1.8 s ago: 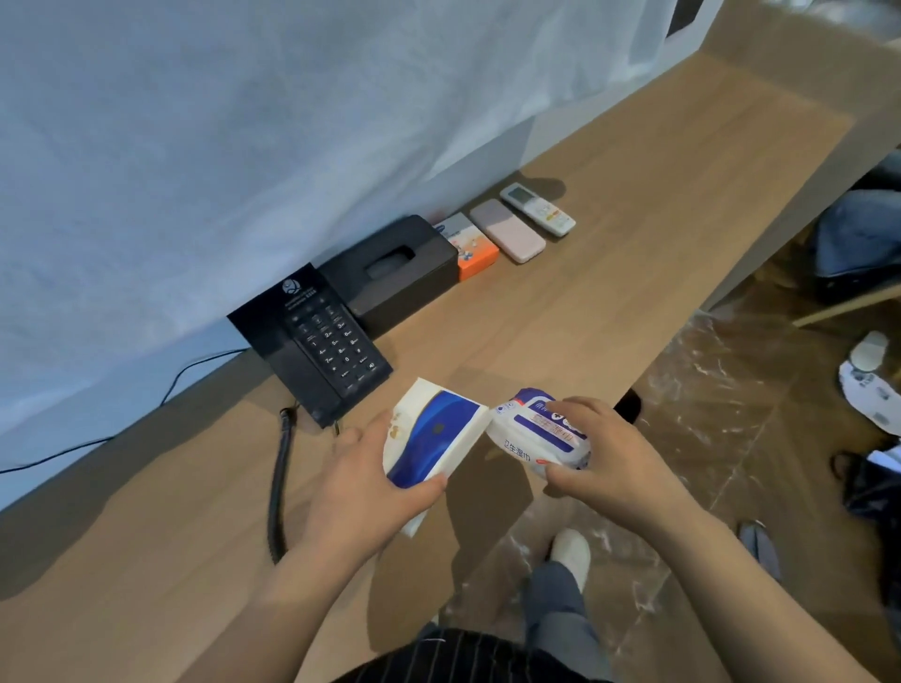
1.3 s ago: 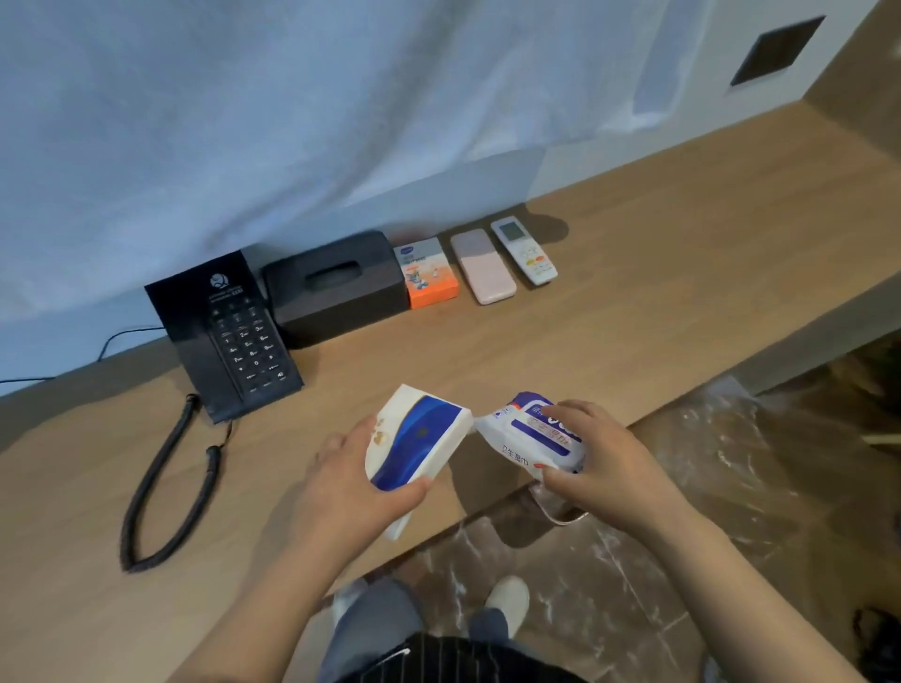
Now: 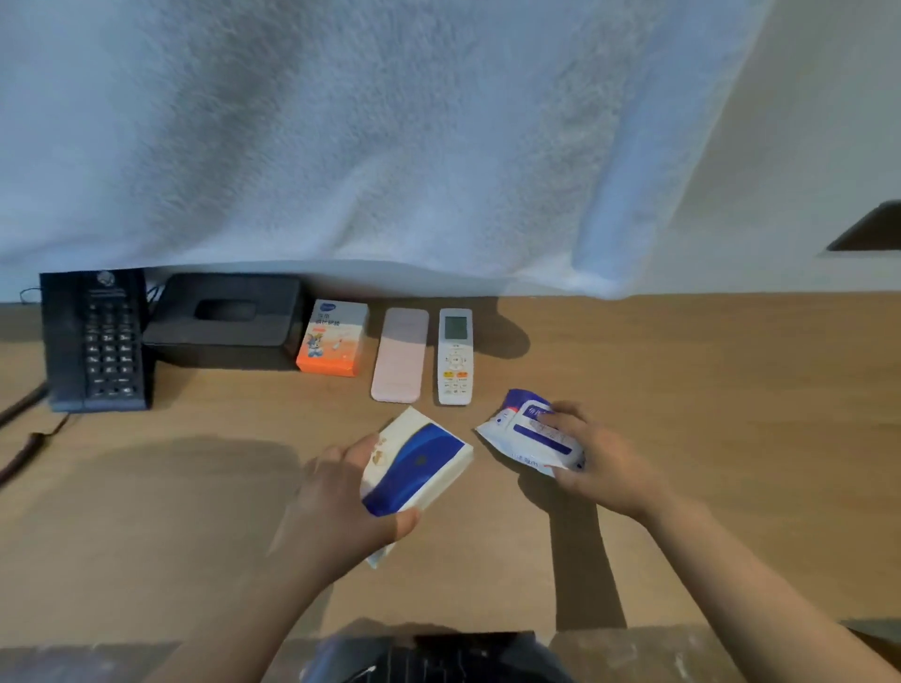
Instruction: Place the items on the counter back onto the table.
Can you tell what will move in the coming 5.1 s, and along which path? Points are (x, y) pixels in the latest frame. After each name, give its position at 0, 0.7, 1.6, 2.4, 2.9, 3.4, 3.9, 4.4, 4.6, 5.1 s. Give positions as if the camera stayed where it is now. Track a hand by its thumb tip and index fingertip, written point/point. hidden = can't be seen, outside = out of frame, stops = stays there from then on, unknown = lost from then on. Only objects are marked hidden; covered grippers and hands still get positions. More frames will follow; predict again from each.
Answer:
white and blue box: (414, 468) (443, 502) (476, 487) (565, 390) (539, 384) (539, 384) (539, 384) hidden hidden hidden
purple and white wet wipes pack: (532, 432) (569, 367) (547, 321) (547, 321) (547, 321) (547, 321) (547, 321) hidden hidden hidden
left hand: (416, 506)/(380, 425) (453, 542)/(405, 462) (484, 531)/(446, 446) (550, 415)/(552, 362) (498, 448)/(489, 426) (322, 528)/(315, 490) outside unknown
right hand: (555, 469)/(540, 421) (549, 440)/(541, 415) (550, 402)/(551, 359) (622, 470)/(617, 425) (602, 465)/(593, 427) (427, 489)/(418, 439) outside unknown

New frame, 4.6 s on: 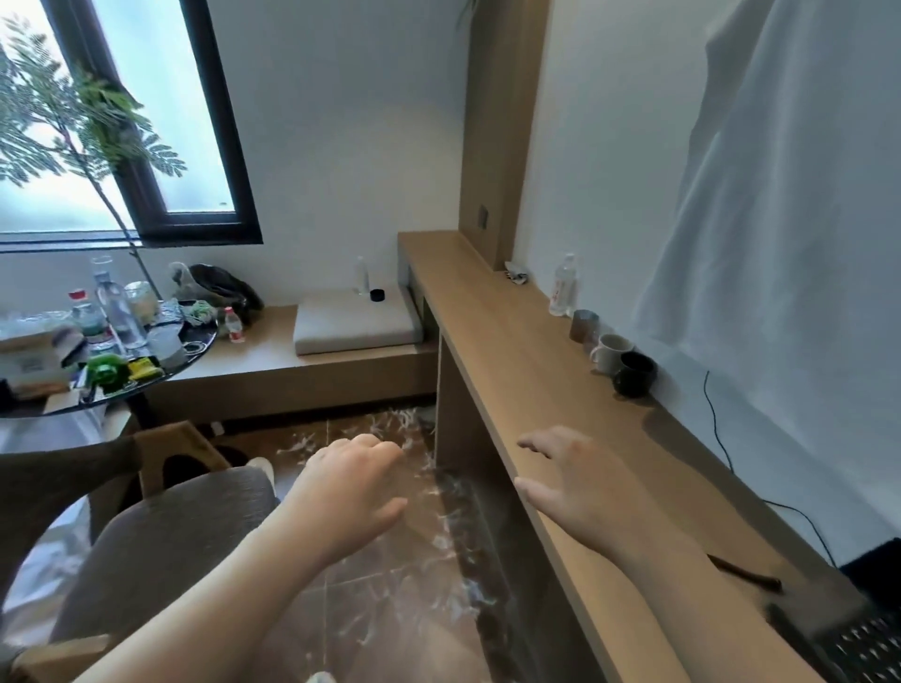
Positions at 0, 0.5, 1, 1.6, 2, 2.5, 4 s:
left hand: (411, 492)/(404, 453) (403, 348)/(397, 328) (389, 288)/(383, 275) (354, 237)/(352, 230) (353, 218)/(350, 212) (342, 215)/(340, 212) (366, 269)/(360, 265)
right hand: (513, 476)/(510, 432) (463, 337)/(461, 317) (434, 279)/(433, 267) (386, 235)/(387, 228) (380, 217)/(381, 212) (370, 218)/(372, 215) (373, 299)/(381, 290)

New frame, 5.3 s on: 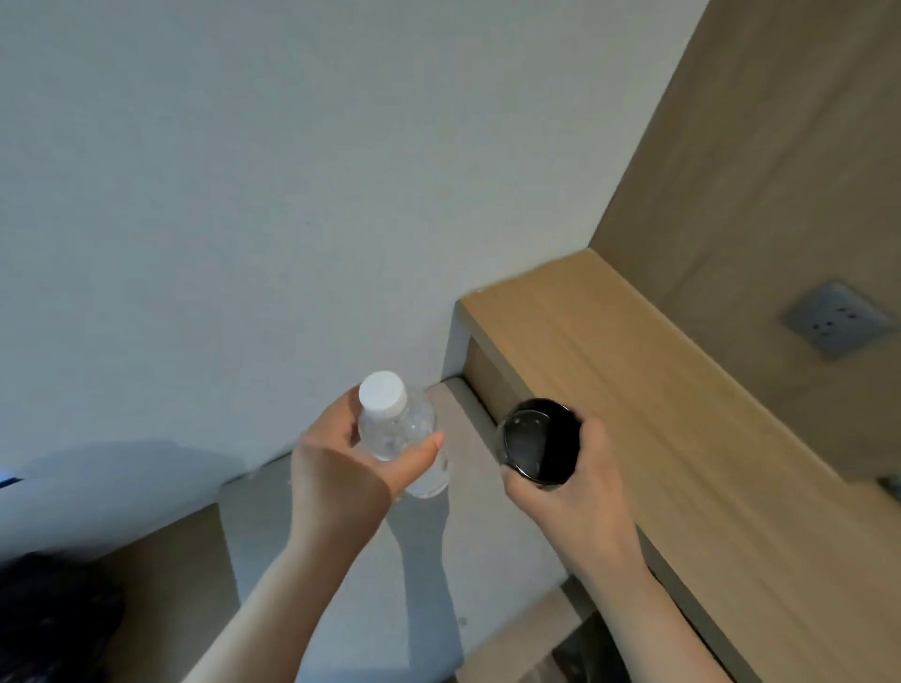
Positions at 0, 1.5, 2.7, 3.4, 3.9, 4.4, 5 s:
clear water bottle with white cap: (404, 435) outside outside stops
round black ashtray: (539, 442) outside outside outside outside outside outside
left hand: (443, 447)/(407, 409) outside outside outside outside outside outside

